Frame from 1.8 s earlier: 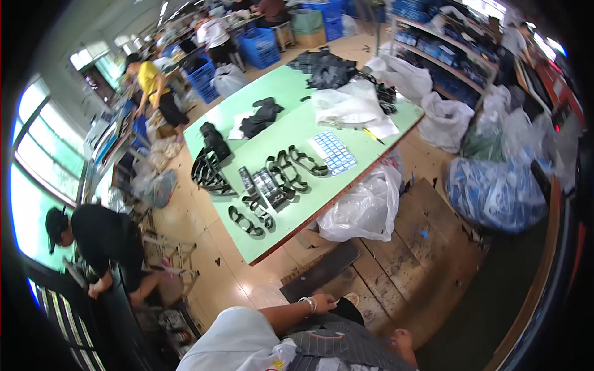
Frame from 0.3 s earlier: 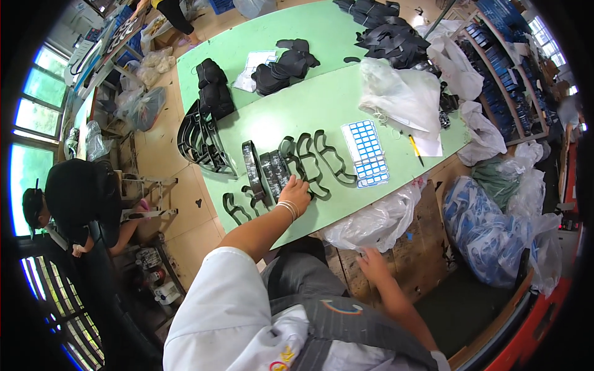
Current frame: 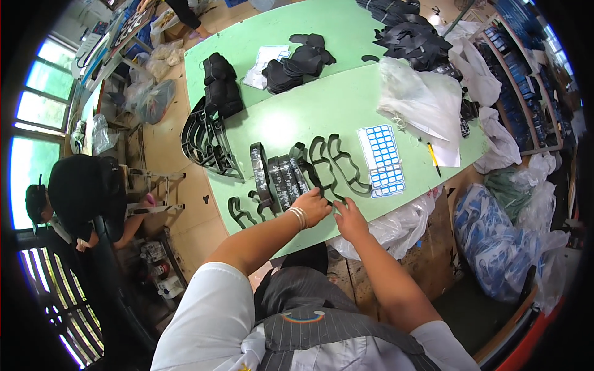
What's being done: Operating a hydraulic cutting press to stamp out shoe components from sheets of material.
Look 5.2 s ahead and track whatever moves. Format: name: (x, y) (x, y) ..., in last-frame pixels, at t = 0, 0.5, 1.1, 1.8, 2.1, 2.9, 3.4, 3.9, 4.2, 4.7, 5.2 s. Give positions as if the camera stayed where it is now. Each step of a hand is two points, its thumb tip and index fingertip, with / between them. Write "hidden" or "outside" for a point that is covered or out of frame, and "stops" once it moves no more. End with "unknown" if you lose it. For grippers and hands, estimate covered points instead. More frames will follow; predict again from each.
wavy steel cutting die: (261, 173) (261, 173) (257, 167) (262, 176) (326, 197) (487, 247) outside outside stops
wavy steel cutting die: (325, 169) (322, 168) (315, 182) (310, 180) hidden hidden hidden hidden hidden hidden hidden
wavy steel cutting die: (348, 165) (348, 165) (348, 165) (332, 177) hidden hidden hidden hidden hidden hidden hidden
left hand: (322, 211)/(321, 210) (319, 222)/(318, 219) (260, 175)/(243, 162) (308, 204)/(290, 194) (302, 186)/(295, 191) (465, 260)/(470, 244) outside outside/(452, 368) outside/(451, 367) (445, 365)/(446, 360) (486, 360)/(481, 357)
right hand: (336, 216)/(336, 202) (335, 208)/(335, 206) (340, 204)/(345, 191) (334, 210)/(339, 198) (374, 250)/(380, 242) outside outside outside outside outside outside

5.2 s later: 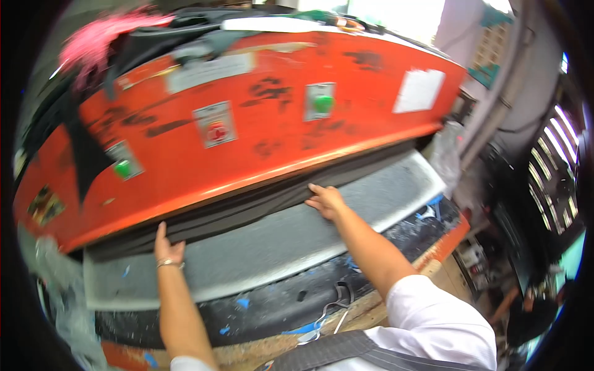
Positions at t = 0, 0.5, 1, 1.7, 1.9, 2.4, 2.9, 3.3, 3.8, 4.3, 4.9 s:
wavy steel cutting die: (329, 311) (329, 311) (329, 311) (329, 311) (329, 311) (329, 311) (329, 311) (329, 311) (331, 305) (307, 287) (264, 275)
stack of dark grey foam sheets: (246, 206) (267, 201) (299, 206) (262, 229) (257, 230) (278, 225) (306, 215) (304, 217) (298, 218) stops
flat white pad: (269, 25) (269, 25) (269, 25) (269, 25) (269, 25) (269, 25) (269, 25) (269, 25) (269, 25) outside (334, 258)
left hand: (159, 221)/(166, 218) (163, 222)/(167, 223) (166, 265)/(170, 268) (176, 274)/(180, 281) (175, 269)/(179, 276) (182, 278)/(189, 272) (194, 271)/(196, 274) (215, 291)/(206, 297) (347, 318)/(304, 296) (320, 303)/(291, 293) (246, 292)/(264, 272)
right hand: (311, 184)/(317, 187) (339, 167)/(339, 170) (367, 215)/(365, 214) (374, 218)/(375, 226) (371, 215)/(374, 222) (406, 190)/(398, 203) (407, 203)/(409, 203) (421, 217)/(426, 224) (318, 103)/(317, 72) outside (370, 242)/(354, 249)

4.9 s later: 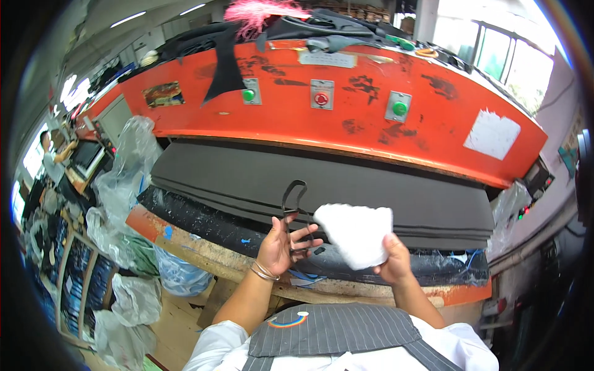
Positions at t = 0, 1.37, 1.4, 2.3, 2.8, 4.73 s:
wavy steel cutting die: (296, 213) (280, 209) (282, 209) (311, 272) stops
flat white pad: (355, 233) (310, 267) (318, 269) (475, 78) (466, 73) hidden
silver tape-wrapped slab: (505, 91) (505, 91) (505, 91) (505, 91) (498, 87) (403, 189)
left hand: (276, 217)/(298, 213) (265, 213)/(279, 209) (261, 210)/(275, 206) (250, 200)/(250, 214) (231, 199)/(219, 218) (266, 208)/(243, 189)
right hand: (389, 232)/(375, 233) (342, 249)/(341, 253) (346, 255)/(346, 258) (498, 89)/(497, 93) (506, 95)/(508, 95) (442, 284)/(443, 249)

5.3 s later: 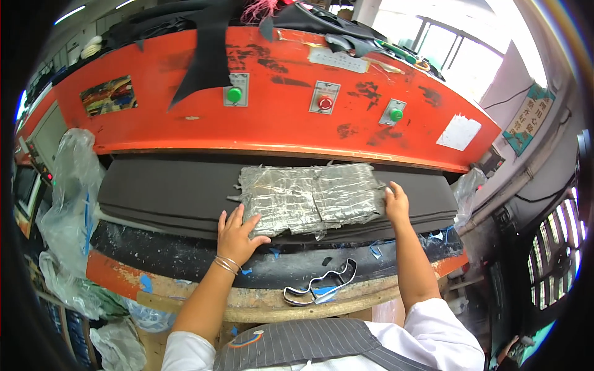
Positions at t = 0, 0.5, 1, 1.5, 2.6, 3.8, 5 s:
wavy steel cutting die: (321, 285) (321, 285) (321, 285) (318, 299) (323, 173) (284, 171) (125, 180)
silver tape-wrapped slab: (311, 198) (305, 206) (300, 179) (302, 180) (302, 180) hidden hidden
left hand: (267, 242)/(256, 217) (261, 249)/(237, 222) (248, 178)/(225, 171) (248, 191)/(228, 176) (268, 225)/(261, 210) (181, 221)/(172, 210) (113, 205)/(112, 195)
right hand: (385, 195)/(389, 186) (367, 231)/(378, 207) (349, 198)/(362, 182) (352, 303)/(350, 286) (315, 186)/(330, 183) (279, 191)/(288, 176) (122, 207)/(126, 186)

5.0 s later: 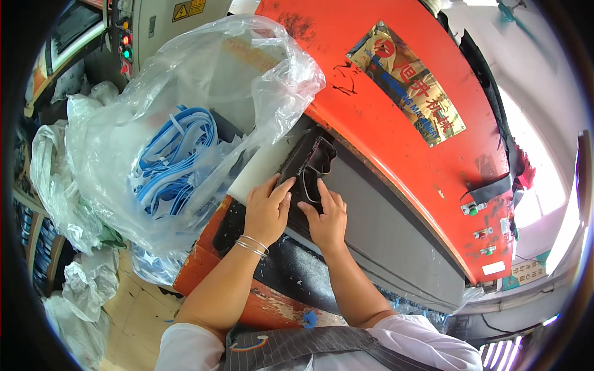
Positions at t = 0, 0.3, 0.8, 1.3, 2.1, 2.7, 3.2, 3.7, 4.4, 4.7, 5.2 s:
wavy steel cutting die: (316, 169) (312, 167) (311, 151) (311, 151) (311, 151) (311, 151) (311, 151) (311, 151) (356, 181) (406, 240) (370, 229)
wavy dark grey foam cutout: hidden hidden hidden hidden hidden hidden hidden hidden (297, 187) (291, 161) (284, 145)
left hand: (288, 195)/(292, 180) (284, 193)/(289, 179) (276, 165)/(272, 149) (410, 217)/(412, 213) (432, 243)/(420, 244) (373, 278)/(362, 278) (373, 273)/(365, 274) (347, 314)/(337, 313) (273, 210)/(276, 198) (284, 184)/(276, 174) (279, 167)/(269, 156)
right hand: (301, 205)/(321, 182) (299, 203)/(315, 182) (319, 198)/(339, 173) (473, 227)/(482, 228) (489, 242)/(493, 249) unknown

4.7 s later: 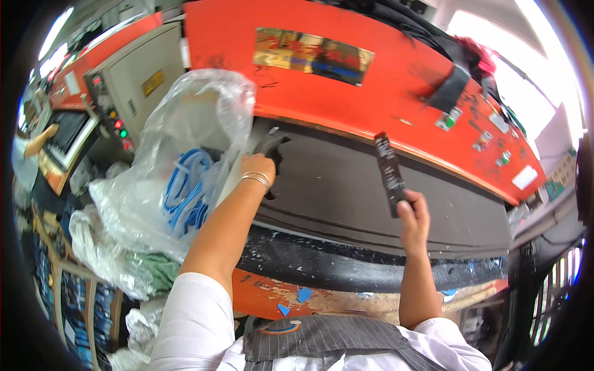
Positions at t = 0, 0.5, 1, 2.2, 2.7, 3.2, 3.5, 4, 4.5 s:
wavy steel cutting die: (390, 174) (361, 182) (312, 188) (301, 174) (297, 162) (294, 134) stops
wavy dark grey foam cutout: (270, 153) (265, 145) (231, 203) (304, 181) stops
left hand: (273, 173)/(265, 168) (265, 162)/(257, 158) (245, 206)/(239, 193) (280, 210)/(280, 189) (284, 201)/(283, 182) (326, 154)/(330, 140) (440, 164)/(440, 161) (428, 180)/(418, 184) (380, 226)/(372, 228)
right hand: (399, 202)/(401, 191) (357, 211)/(380, 188) (322, 238)/(332, 209) (298, 209)/(309, 177) (295, 196)/(303, 168) (402, 165)/(414, 142) (513, 163)/(518, 165) (515, 160)/(515, 163) (512, 157)/(515, 164)

